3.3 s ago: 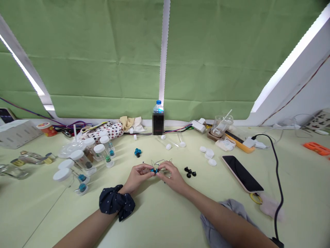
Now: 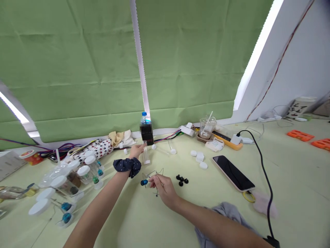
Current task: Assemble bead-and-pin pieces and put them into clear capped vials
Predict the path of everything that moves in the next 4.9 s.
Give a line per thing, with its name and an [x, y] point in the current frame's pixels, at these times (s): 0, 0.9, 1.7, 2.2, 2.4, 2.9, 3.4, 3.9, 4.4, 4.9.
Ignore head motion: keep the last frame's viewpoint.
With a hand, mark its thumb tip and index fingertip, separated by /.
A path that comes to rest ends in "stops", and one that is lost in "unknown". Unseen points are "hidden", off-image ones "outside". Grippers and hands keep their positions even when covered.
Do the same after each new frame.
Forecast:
blue bead-and-pin piece: [144, 183] [136, 181] [136, 181] [132, 186] [132, 186] [131, 188] [128, 187] [124, 187] [126, 187] [128, 188]
clear vial with white base: hidden hidden hidden [134, 184] [134, 185] [133, 187] [135, 191] [130, 181] [131, 181] [133, 183]
right hand: [155, 177]/[148, 184] [156, 176]/[146, 180] [149, 182]/[145, 183] [150, 181]/[145, 181] [149, 181]/[145, 182] [148, 184]/[144, 183] [145, 192]/[148, 187] [154, 178]/[154, 179] [153, 186]/[153, 183] [154, 185]/[153, 187]

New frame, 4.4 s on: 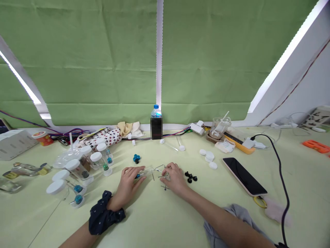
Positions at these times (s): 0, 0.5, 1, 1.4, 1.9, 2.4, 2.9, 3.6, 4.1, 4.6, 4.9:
blue bead-and-pin piece: [138, 176] [140, 178] [141, 180] [141, 181] [139, 181] hidden hidden [140, 181] [141, 183] stops
clear vial with white base: [145, 172] [148, 174] [149, 178] [149, 178] [145, 177] [138, 169] [140, 170] [148, 175] [149, 178] stops
white vial cap: [210, 155] [210, 155] [210, 155] [210, 155] [210, 155] hidden hidden [164, 164] [159, 173] [159, 174] [159, 176]
left hand: [144, 177]/[145, 169] [146, 178]/[148, 171] [147, 182]/[150, 173] [147, 183]/[150, 174] [144, 182]/[146, 170] [137, 171]/[139, 163] [138, 172]/[141, 163] [146, 181]/[147, 172] [146, 184]/[149, 173] stops
right hand: [162, 178]/[163, 176] [163, 178]/[162, 180] [161, 174]/[159, 178] [160, 176]/[155, 178] [170, 162]/[166, 160] unknown

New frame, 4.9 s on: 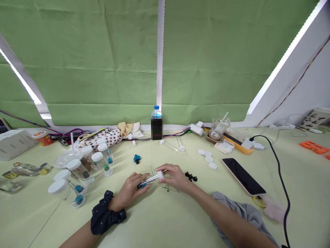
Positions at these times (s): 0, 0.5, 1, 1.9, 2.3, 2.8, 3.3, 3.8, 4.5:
blue bead-and-pin piece: [142, 185] [142, 185] [142, 185] [142, 184] [126, 167] [120, 163] [125, 164] [120, 165] [115, 163]
clear vial with white base: [151, 180] [150, 181] [151, 180] [150, 178] [126, 162] [118, 160] [124, 160] [118, 161] [112, 160]
white vial cap: [160, 176] [160, 176] [161, 175] [159, 174] [125, 153] [117, 151] [122, 152] [116, 152] [109, 151]
left hand: [147, 186]/[151, 176] [148, 187]/[151, 176] [148, 186]/[151, 176] [149, 185]/[150, 175] [130, 165]/[130, 161] [125, 162]/[116, 154] [128, 164]/[119, 151] [127, 166]/[124, 155] [132, 170]/[130, 161]
right hand: [159, 183]/[156, 172] [159, 183]/[157, 173] [160, 181]/[157, 173] [158, 180]/[155, 170] [162, 170]/[160, 161] [163, 171]/[159, 167] [163, 171]/[160, 169] [163, 172]/[160, 171] [175, 156]/[174, 154]

